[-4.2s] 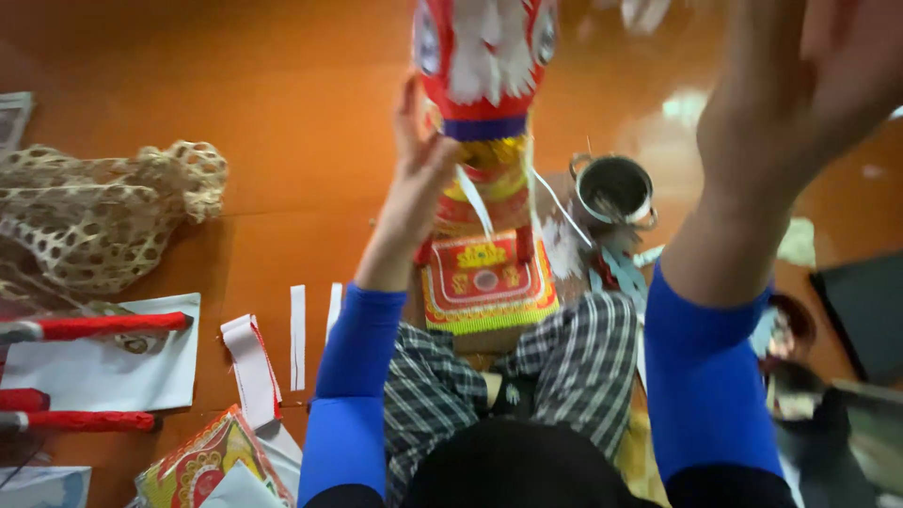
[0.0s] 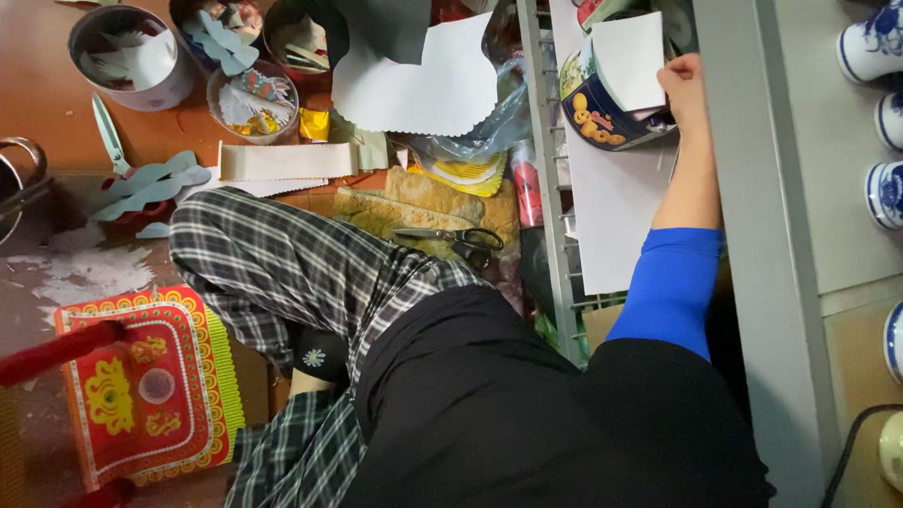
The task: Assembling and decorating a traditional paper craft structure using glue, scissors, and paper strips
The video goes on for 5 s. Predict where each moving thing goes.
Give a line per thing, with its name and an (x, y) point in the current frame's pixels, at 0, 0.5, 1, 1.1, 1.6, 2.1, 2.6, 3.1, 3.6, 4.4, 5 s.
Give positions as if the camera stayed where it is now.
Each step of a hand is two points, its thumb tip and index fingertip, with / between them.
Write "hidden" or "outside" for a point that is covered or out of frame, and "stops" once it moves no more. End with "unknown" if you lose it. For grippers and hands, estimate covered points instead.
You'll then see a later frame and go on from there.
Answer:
red-handled scissors: (123, 172) (123, 172) (123, 172) (123, 172) (123, 172) (123, 172) (123, 172) (123, 172) (123, 172) (121, 208) (141, 214)
folded white paper: hidden hidden hidden hidden (665, 46) (342, 169) (253, 379) (226, 438) (227, 438) (231, 440) (237, 446)
grey-blue scalloped paper cutout: (148, 185) (148, 185) (148, 185) (148, 185) (148, 185) (148, 185) (148, 185) (148, 185) (156, 196) (125, 174) (139, 183)
white paper card: (628, 61) (641, 71) (632, 85) (634, 84) (614, 101) (614, 101) (614, 101) hidden hidden hidden hidden
right hand: (659, 73)/(667, 64) (682, 57)/(678, 56) (645, 87)/(671, 87) (653, 88)/(670, 88) (711, 34)/(714, 21) (381, 163)/(377, 155) (259, 347)/(254, 345) (122, 294)/(106, 297) (112, 230)/(84, 220) (96, 221)/(81, 212) (100, 231)/(87, 198)

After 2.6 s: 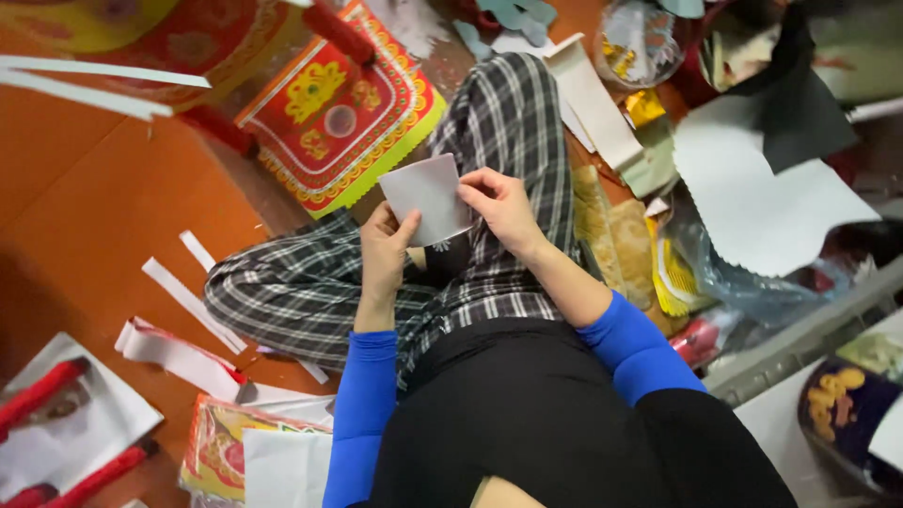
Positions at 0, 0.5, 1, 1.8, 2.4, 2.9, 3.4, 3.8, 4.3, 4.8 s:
red-handled scissors: outside outside outside outside outside (443, 179) (404, 178) (399, 175) (409, 204) (389, 241)
folded white paper: (425, 200) (356, 196) (351, 192) (350, 196) (348, 203) (325, 221) (318, 238) (318, 227) (188, 256) (209, 254)
grey-blue scalloped paper cutout: (519, 14) (519, 14) outside outside outside stops
left hand: (421, 213)/(412, 203) (362, 212)/(354, 211) (348, 210)/(349, 201) (352, 211)/(347, 202) (352, 219)/(345, 210) (335, 237)/(323, 227) (337, 256)/(322, 242) (350, 241)/(337, 237) (234, 265)/(209, 264) (243, 271)/(226, 270)
right hand: (457, 192)/(456, 186) (445, 39)/(437, 27) outside outside outside (395, 223)/(384, 184) (359, 245)/(349, 198) (354, 242)/(351, 193) (377, 248)/(362, 228) (349, 311)/(336, 294)

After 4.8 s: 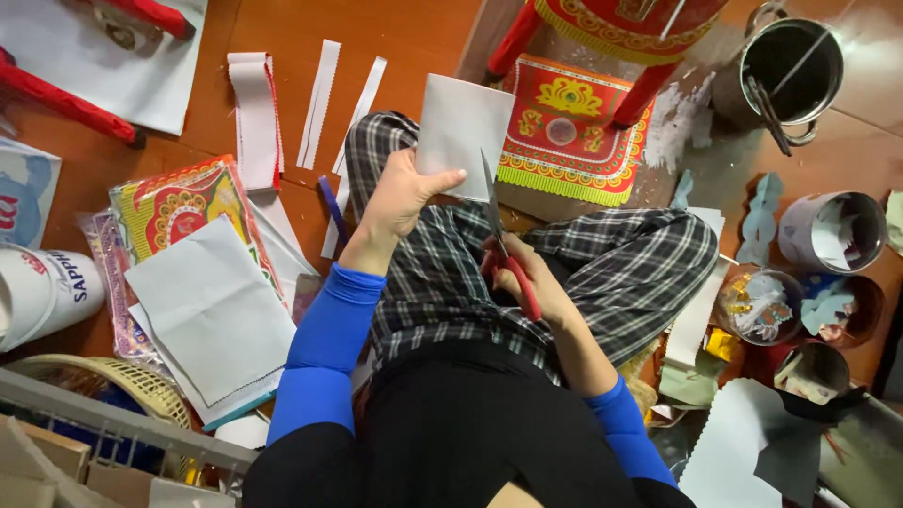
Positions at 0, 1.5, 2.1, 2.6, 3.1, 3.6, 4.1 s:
red-handled scissors: (504, 251) (469, 266) (453, 280) (433, 281) (433, 281) (434, 281) (587, 233)
folded white paper: (464, 137) (429, 176) (408, 220) (402, 237) (403, 240) (409, 241) (431, 229)
left hand: (468, 172)/(452, 155) (419, 156)/(414, 159) (397, 206)/(393, 206) (384, 212)/(383, 214) (383, 213)/(382, 215) (379, 215)/(379, 217) (437, 214)/(425, 213)
right hand: (490, 276)/(480, 252) (456, 278)/(456, 277) (440, 291)/(444, 298) (415, 296)/(419, 299) (418, 289)/(422, 296) (417, 288)/(417, 293) (566, 238)/(570, 232)

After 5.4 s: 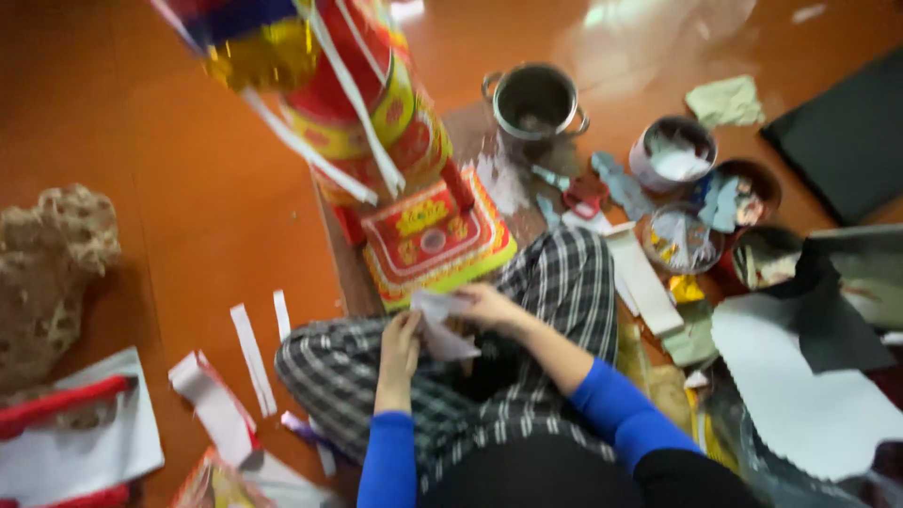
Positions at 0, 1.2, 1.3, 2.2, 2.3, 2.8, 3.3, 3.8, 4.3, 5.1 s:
folded white paper: (443, 325) (450, 307) (449, 304) (429, 270) (427, 266) (425, 268) (421, 261) (432, 266) stops
red paper triangle: hidden (455, 286) (456, 287) (451, 271) (451, 272) (451, 276) (444, 282) (420, 291) (406, 289) (392, 365)
left hand: (420, 311)/(422, 310) (438, 293)/(436, 293) (436, 291)/(434, 290) (412, 268)/(412, 257) (415, 269)/(404, 254) (421, 268)/(410, 265) (406, 264)/(402, 267) (404, 272)/(405, 272) (391, 285)/(388, 283) (378, 366)/(367, 343)
right hand: (450, 315)/(445, 299) (452, 285)/(461, 291) (454, 283)/(462, 289) (454, 253)/(454, 241) (453, 253)/(454, 242) (452, 255)/(450, 250) (439, 265)/(437, 260) (416, 267)/(411, 255) (430, 293)/(422, 287) (396, 326)/(396, 326)

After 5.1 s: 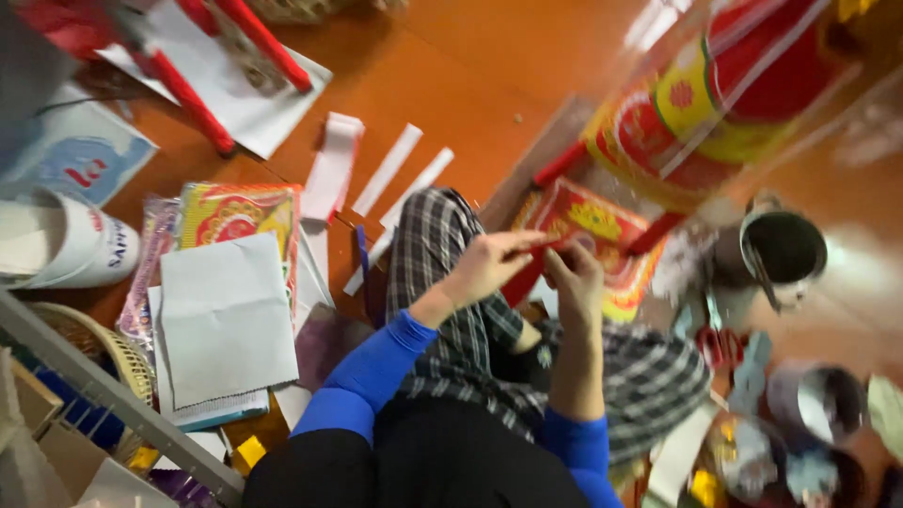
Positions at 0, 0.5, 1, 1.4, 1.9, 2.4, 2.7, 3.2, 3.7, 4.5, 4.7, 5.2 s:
red paper triangle: (525, 271) (534, 282) (528, 288) (528, 287) (539, 260) (538, 259) (529, 261) (519, 287) (511, 300) (551, 261) (537, 272) (504, 294)
left hand: (529, 260)/(545, 237) (541, 272)/(560, 250) (534, 275)/(557, 253) (531, 274)/(553, 252) (542, 269)/(540, 251) (543, 265)/(540, 253) (534, 264)/(530, 251) (495, 289)/(514, 295) (532, 296)/(519, 309) (542, 272)/(544, 272) (535, 276)/(536, 279) (530, 269)/(524, 293)
right hand: (548, 253)/(548, 253) (551, 258)/(555, 260) (550, 259)/(552, 262) (549, 257)/(551, 262) (584, 249)/(587, 256) (583, 250)/(585, 261) (570, 259)/(575, 260) (563, 291)/(559, 291) (553, 292)/(543, 296) (541, 264)/(543, 262) (549, 260)/(549, 265) (601, 250)/(596, 255)

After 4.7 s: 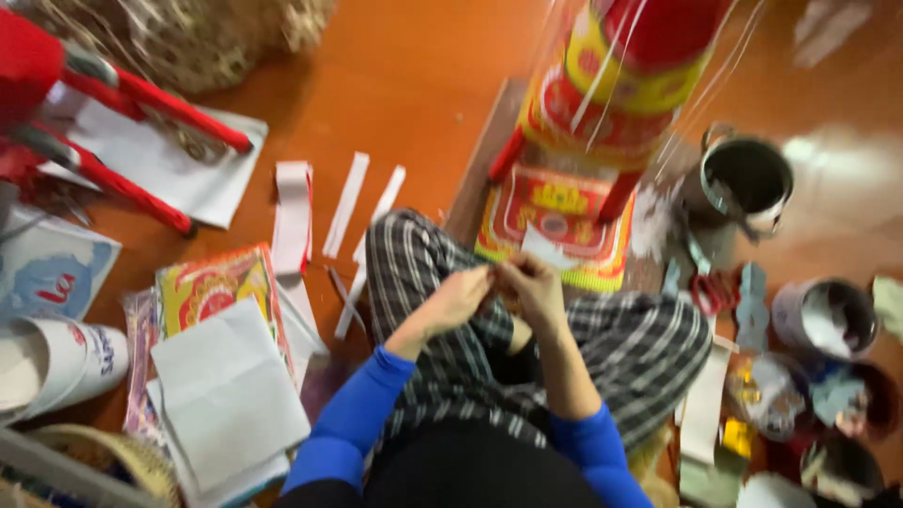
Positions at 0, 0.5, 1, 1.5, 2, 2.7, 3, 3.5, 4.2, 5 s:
folded white paper: (545, 250) (545, 250) (545, 250) (545, 250) (545, 250) (545, 250) (545, 250) (557, 261) (561, 242) (561, 242)
red paper triangle: (494, 279) (470, 309) (491, 286) (524, 286) (528, 271) (533, 244) (528, 251) (510, 250) (497, 238) (497, 238)
left hand: (490, 285)/(493, 287) (486, 279)/(487, 303) (493, 274)/(500, 267) (503, 294)/(504, 295) (528, 270)/(535, 249) (542, 253)/(538, 243) (538, 260)/(536, 248) (507, 250)/(505, 240) (536, 268)/(532, 268) (529, 249)/(524, 251)
right hand: (503, 265)/(505, 270) (547, 243)/(544, 249) (511, 258)/(514, 268) (550, 249)/(549, 257) (546, 238)/(546, 243) (533, 277)/(535, 267) (532, 279)/(534, 270) (566, 280)/(568, 273) (525, 280)/(533, 271) (524, 268)/(533, 277)

